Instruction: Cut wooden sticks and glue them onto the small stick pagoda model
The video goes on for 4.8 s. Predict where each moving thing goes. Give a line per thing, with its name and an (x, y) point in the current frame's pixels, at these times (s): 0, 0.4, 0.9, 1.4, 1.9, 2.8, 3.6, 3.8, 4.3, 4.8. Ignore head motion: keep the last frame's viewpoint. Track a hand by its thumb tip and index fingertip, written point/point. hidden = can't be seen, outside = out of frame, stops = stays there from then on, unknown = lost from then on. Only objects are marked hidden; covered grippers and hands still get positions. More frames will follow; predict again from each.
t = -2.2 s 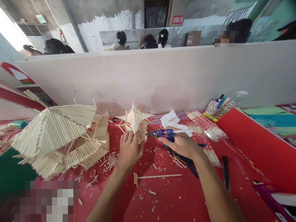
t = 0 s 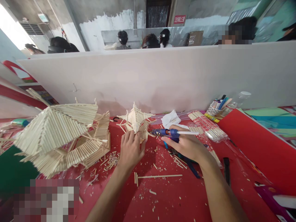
blue hot glue gun: (167, 133) (165, 135) (165, 135) (165, 135) (166, 135) (175, 139) (156, 151) (152, 151) (150, 153) (149, 152)
short wooden stick piece: hidden hidden hidden hidden hidden hidden hidden hidden (130, 168) (138, 172)
left hand: (144, 139)/(142, 135) (144, 140)/(142, 135) (144, 140)/(143, 135) (143, 140)/(142, 135) (144, 141)/(142, 133) (135, 156)/(138, 153) (133, 184)/(135, 175) (130, 183)/(132, 173) (130, 175)/(131, 169) (141, 171)/(136, 180)
right hand: (163, 137)/(167, 140) (162, 139)/(167, 142) (161, 139)/(167, 140) (163, 139)/(166, 141) (163, 139)/(167, 142) (180, 149)/(178, 143) (168, 167)/(167, 162) (162, 167)/(161, 160) (161, 168)/(158, 160) (156, 163)/(152, 155)

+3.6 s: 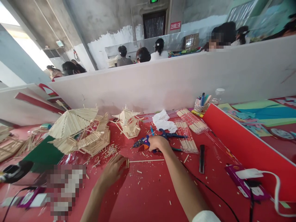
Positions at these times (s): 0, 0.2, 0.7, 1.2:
left hand: (125, 165)/(128, 160) (122, 164)/(125, 157) (121, 156)/(122, 153) (127, 152)/(126, 160)
right hand: (151, 153)/(153, 150) (148, 153)/(149, 149) (147, 154)/(146, 149) (144, 151)/(142, 146)

